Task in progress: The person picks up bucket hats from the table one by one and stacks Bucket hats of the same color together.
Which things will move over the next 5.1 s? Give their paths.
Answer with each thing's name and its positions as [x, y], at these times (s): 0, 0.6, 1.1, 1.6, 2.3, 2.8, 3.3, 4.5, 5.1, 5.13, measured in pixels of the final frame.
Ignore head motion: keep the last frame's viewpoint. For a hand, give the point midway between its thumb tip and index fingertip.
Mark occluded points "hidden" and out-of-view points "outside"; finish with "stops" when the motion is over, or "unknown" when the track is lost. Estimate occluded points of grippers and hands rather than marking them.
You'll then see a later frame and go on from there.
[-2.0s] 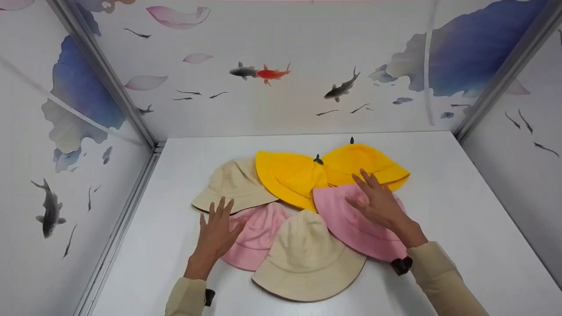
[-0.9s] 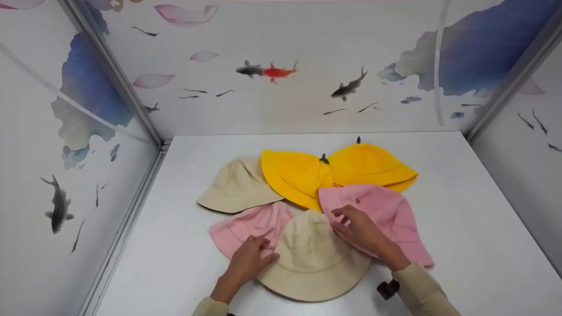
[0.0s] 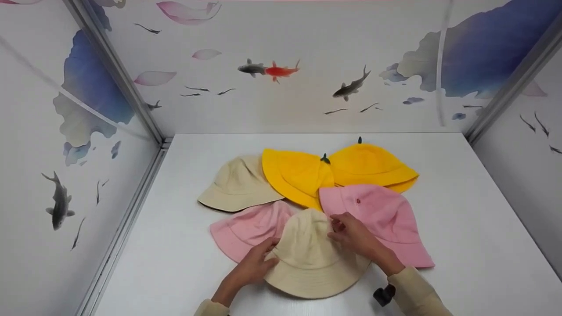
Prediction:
cream bucket hat: [314, 255] [312, 251] [306, 243] [305, 238] [308, 219] [310, 214] [313, 214] [316, 219] stops
left hand: [287, 251] [291, 239] [290, 229] [283, 222] [266, 213] [262, 216] [259, 220] [204, 207] [212, 200] [213, 200]
right hand: [333, 227] [333, 220] [330, 220] [335, 223] [358, 208] stops

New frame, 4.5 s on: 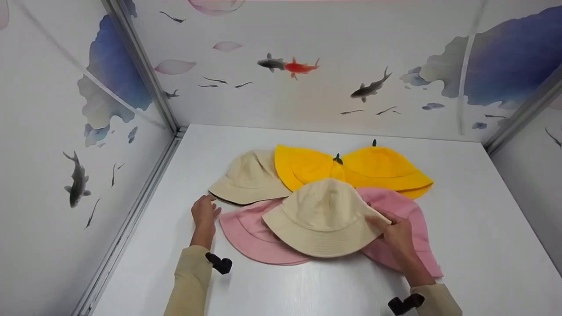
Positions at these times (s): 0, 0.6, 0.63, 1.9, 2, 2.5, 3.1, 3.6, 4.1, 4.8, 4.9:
cream bucket hat: [325, 219] [325, 219] [325, 219] [324, 220] [324, 220] [325, 220] [325, 220] [324, 220] [324, 221] [329, 227] [328, 230]
beige bucket hat with dark lining: [250, 178] [250, 177] [250, 177] [251, 174] [250, 173] [242, 170] [233, 165] [234, 161] [254, 158] [301, 167] [306, 170]
left hand: [215, 197] [222, 192] [224, 192] [243, 185] [243, 184] [238, 175] [232, 168] [235, 163] [253, 161] [291, 167] [297, 169]
right hand: [373, 211] [372, 211] [372, 211] [370, 212] [371, 212] [371, 213] [373, 209] [375, 211] [376, 213] [386, 209] [387, 208]

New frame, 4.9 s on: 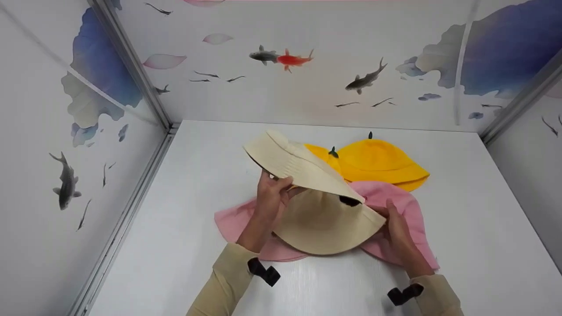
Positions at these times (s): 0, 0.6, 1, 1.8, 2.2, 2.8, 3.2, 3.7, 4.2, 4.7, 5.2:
cream bucket hat: [325, 225] [329, 233] [326, 241] [323, 250] hidden hidden hidden hidden hidden hidden hidden
beige bucket hat with dark lining: [300, 167] [321, 185] [321, 198] [314, 212] [314, 215] [314, 216] [314, 216] [315, 216] [311, 213] [307, 212] [298, 205]
left hand: [291, 165] [312, 189] [303, 201] [277, 209] [265, 212] [267, 211] [272, 212] [285, 215] [301, 227] [296, 228] [286, 221]
right hand: [383, 202] [382, 200] [375, 205] [370, 206] [369, 208] [370, 209] [370, 210] [371, 212] [369, 210] [363, 208] [353, 211]

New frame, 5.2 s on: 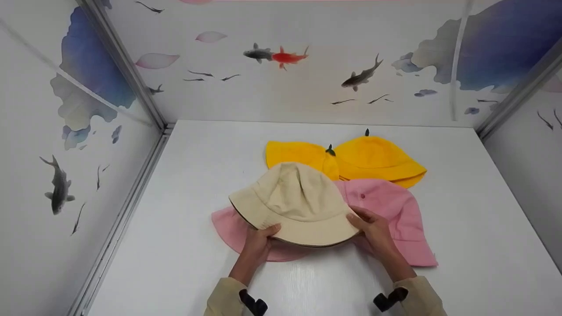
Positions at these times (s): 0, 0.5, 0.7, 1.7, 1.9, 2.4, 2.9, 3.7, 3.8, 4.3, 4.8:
beige bucket hat with dark lining: [296, 205] [289, 196] [279, 186] [215, 160] [213, 164] [217, 170] [219, 172] [223, 170] stops
pink bucket hat with red emblem: [387, 216] [387, 216] [387, 216] [387, 216] [387, 216] [387, 216] [376, 217] [379, 218] [379, 217] [378, 210] [371, 202]
left hand: [284, 220] [275, 210] [266, 200] [221, 172] [217, 175] [214, 188] [211, 198] [217, 200] [216, 203] [226, 200] [260, 198]
right hand: [351, 209] [350, 212] [356, 212] [418, 216] [424, 224] [421, 231] [417, 234] [419, 229] [420, 229] [420, 218] [410, 198]

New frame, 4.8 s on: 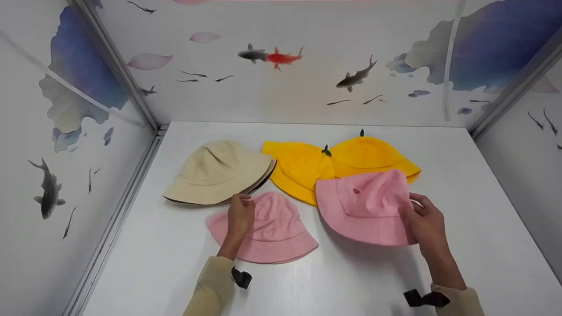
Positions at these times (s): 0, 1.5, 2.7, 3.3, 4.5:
pink bucket hat with red emblem: [367, 207] [339, 203] [329, 203] [336, 205] [341, 210]
left hand: [255, 199] [296, 192] [286, 203] [283, 208] [251, 218]
right hand: [405, 198] [375, 196] [381, 200] [387, 200] [391, 204]

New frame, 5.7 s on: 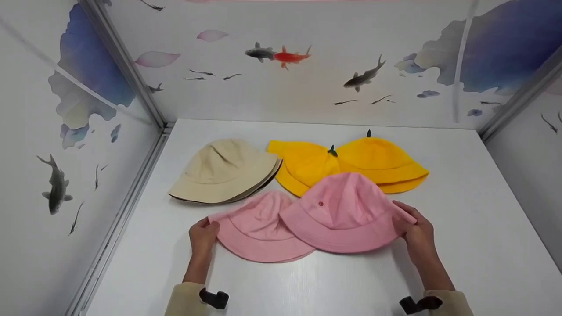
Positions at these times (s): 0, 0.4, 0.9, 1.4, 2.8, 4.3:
light pink bucket hat: [263, 227] [261, 227] [263, 225] [266, 226] [249, 211] [245, 178]
left hand: [217, 221] [227, 223] [242, 224] [250, 228] [228, 218] [230, 185]

